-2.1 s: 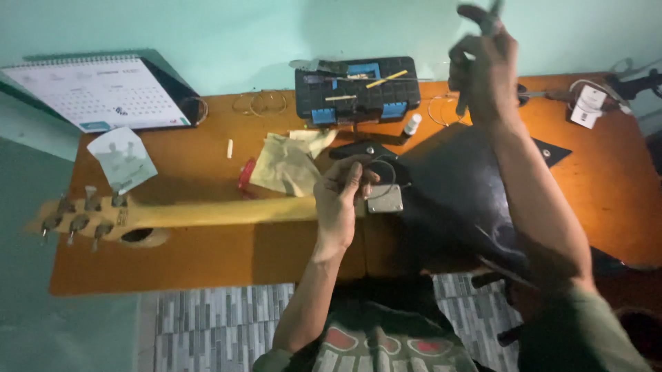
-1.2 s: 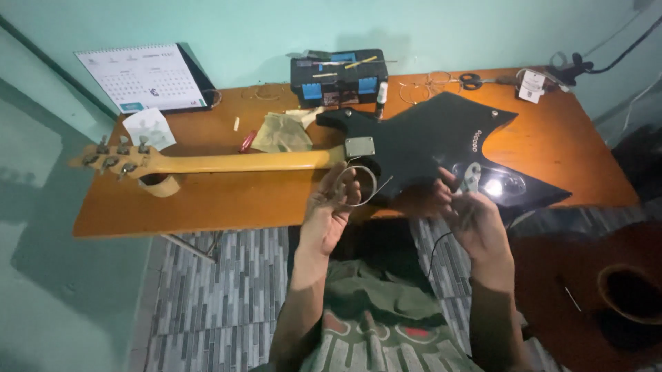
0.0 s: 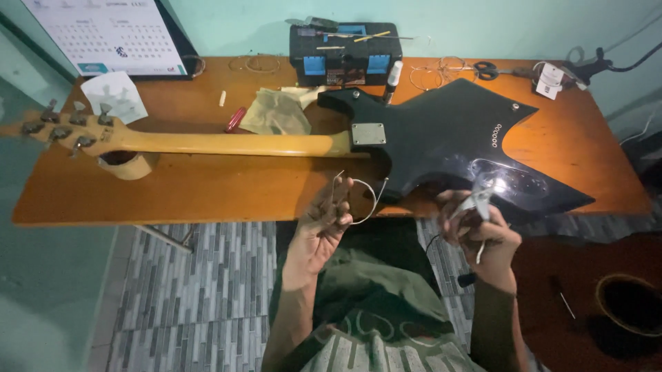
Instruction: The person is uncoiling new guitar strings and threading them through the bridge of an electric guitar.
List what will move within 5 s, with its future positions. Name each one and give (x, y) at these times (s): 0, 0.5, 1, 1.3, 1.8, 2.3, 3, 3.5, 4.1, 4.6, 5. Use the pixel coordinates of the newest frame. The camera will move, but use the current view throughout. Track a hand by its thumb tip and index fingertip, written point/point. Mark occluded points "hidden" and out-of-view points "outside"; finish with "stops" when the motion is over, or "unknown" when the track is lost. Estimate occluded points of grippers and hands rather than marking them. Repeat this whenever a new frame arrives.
silver slip-joint pliers: (477, 210) (392, 232) (399, 233) (398, 232) (396, 233) (396, 228) (398, 232) (400, 234) (402, 233) (397, 234) (396, 244)
coiled guitar string: (357, 202) (359, 197) (373, 207) (373, 209) (373, 210) (372, 208) (370, 206) (371, 207) (386, 220) (390, 227) (374, 227)
left hand: (336, 211)/(336, 179) (361, 205)/(361, 200) (382, 224)/(382, 220) (383, 226)/(382, 224) (383, 227)/(381, 226) (385, 222)/(384, 221) (389, 233)/(391, 227) (393, 233)/(394, 228) (389, 231)/(394, 224) (378, 231)/(386, 233) (378, 234)/(386, 220)
right hand: (471, 239)/(445, 208) (395, 258)/(381, 258) (402, 264)/(407, 261) (398, 260)/(404, 258) (398, 259)/(401, 256) (394, 250)/(390, 253) (380, 237)/(372, 234) (385, 236)/(374, 230) (384, 237)/(388, 251) (379, 235)/(386, 260) (381, 247)/(391, 259)

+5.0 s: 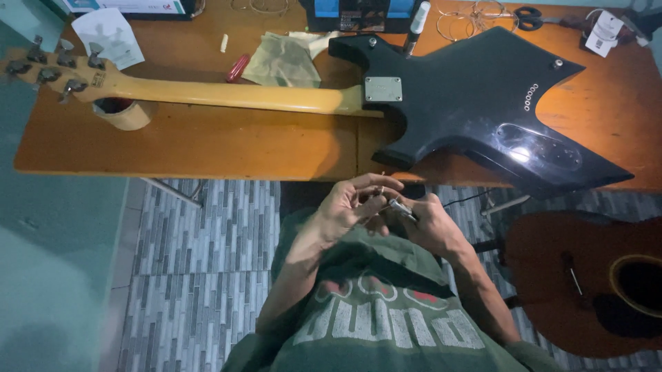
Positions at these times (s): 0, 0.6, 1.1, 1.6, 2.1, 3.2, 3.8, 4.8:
silver slip-joint pliers: (404, 211) (396, 216) (403, 198) stops
coiled guitar string: (382, 192) (386, 192) (374, 168) (386, 174) (384, 173) (380, 174) (362, 180) (377, 178)
left hand: (386, 199)/(396, 185) (385, 216)/(403, 195) (386, 193)/(389, 176) (379, 182)/(386, 180) (387, 189)/(391, 184) (382, 189)/(392, 183) (391, 193)/(395, 189) (392, 190)/(393, 184)
right hand: (389, 213)/(398, 227) (403, 229)/(413, 229) (398, 203)/(394, 207) (407, 224)/(393, 222) (401, 224)/(386, 223) (399, 217)/(387, 223) (396, 209)/(386, 214) (396, 209)/(388, 213)

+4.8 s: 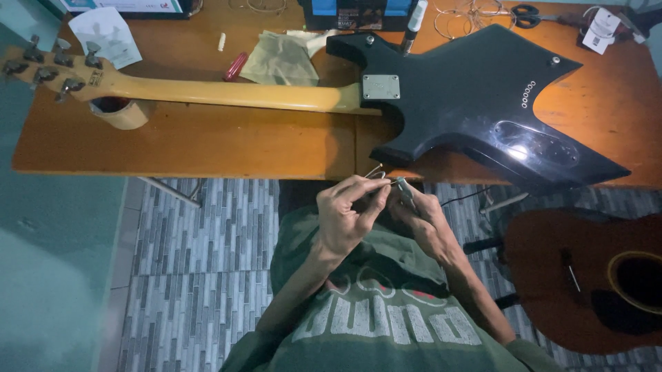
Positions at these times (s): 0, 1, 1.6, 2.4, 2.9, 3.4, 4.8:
coiled guitar string: (375, 176) (381, 173) (380, 182) (389, 186) (389, 185) (384, 182) (368, 183)
left hand: (390, 188)/(392, 182) (395, 185)/(393, 157) (402, 193)/(391, 196) (393, 193)/(397, 183) (387, 191)/(383, 186) (395, 193)/(397, 201) (398, 201)/(394, 201)
right hand: (395, 208)/(387, 211) (405, 216)/(395, 219) (401, 209)/(393, 216) (396, 200)/(392, 206) (397, 206)/(392, 209) (400, 200)/(396, 206) (393, 214)/(388, 222)

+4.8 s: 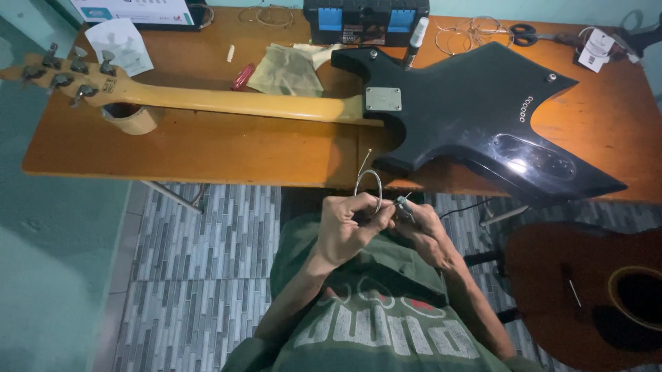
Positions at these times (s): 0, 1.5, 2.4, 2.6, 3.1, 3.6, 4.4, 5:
silver slip-joint pliers: (405, 211) (411, 206) (412, 205) (415, 202) (376, 205) (319, 176) (304, 157) (312, 161)
coiled guitar string: (368, 190) (375, 194) (374, 194) (374, 193) (334, 195) (298, 172) (340, 178) (356, 185)
left hand: (398, 208)/(393, 208) (404, 217)/(397, 216) (402, 212)/(390, 218) (403, 212)/(392, 215) (350, 204)/(346, 200) (294, 176)/(303, 180) (317, 166)/(330, 165) (337, 175)/(356, 179)
right hand: (392, 222)/(387, 229) (398, 220)/(390, 217) (397, 213)/(395, 222) (399, 211)/(394, 217) (374, 219)/(370, 201) (313, 183)/(307, 166) (318, 202)/(303, 150) (391, 196)/(381, 191)

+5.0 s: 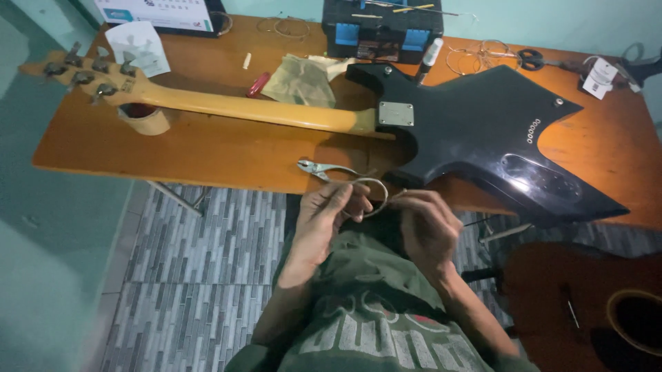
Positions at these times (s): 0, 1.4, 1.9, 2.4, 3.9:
coiled guitar string: (367, 196) (384, 214) (388, 198) (388, 197) (401, 220)
left hand: (349, 186)/(367, 191) (379, 206)/(390, 218) (368, 196)/(380, 206) (366, 192)/(380, 205) (393, 249)/(410, 219)
right hand: (401, 209)/(391, 204) (399, 204)/(397, 188) (419, 199)/(420, 191) (376, 230)/(374, 205) (414, 210)/(408, 196)

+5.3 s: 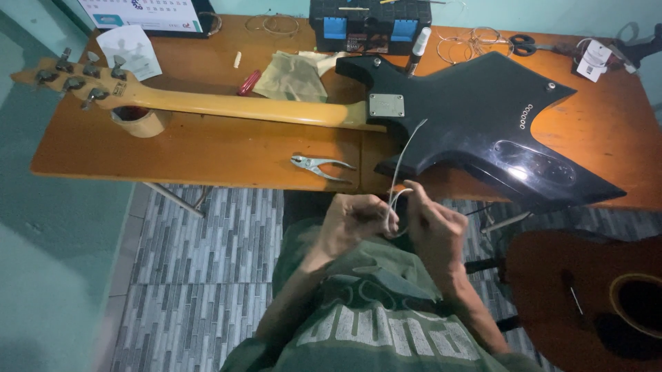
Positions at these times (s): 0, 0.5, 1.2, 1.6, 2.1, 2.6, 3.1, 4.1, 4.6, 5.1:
coiled guitar string: (399, 211) (395, 202) (389, 204) (397, 219) (404, 215) (398, 214) (405, 224) (400, 217) (388, 211) (389, 210)
left hand: (399, 226)/(394, 222) (368, 197)/(387, 190) (378, 185)/(389, 211) (381, 197)/(394, 199) (395, 214)/(404, 198) (383, 197)/(390, 181) (385, 227)/(394, 233) (382, 208)/(383, 211) (380, 206)/(380, 209) (385, 218)/(378, 218)
right hand: (412, 201)/(407, 187) (414, 200)/(435, 160) (401, 201)/(422, 169) (423, 210)/(425, 196) (441, 189)/(456, 184) (429, 205)/(443, 192) (430, 198)/(437, 189) (414, 205)/(432, 162) (407, 205)/(386, 189) (398, 213)/(390, 207)

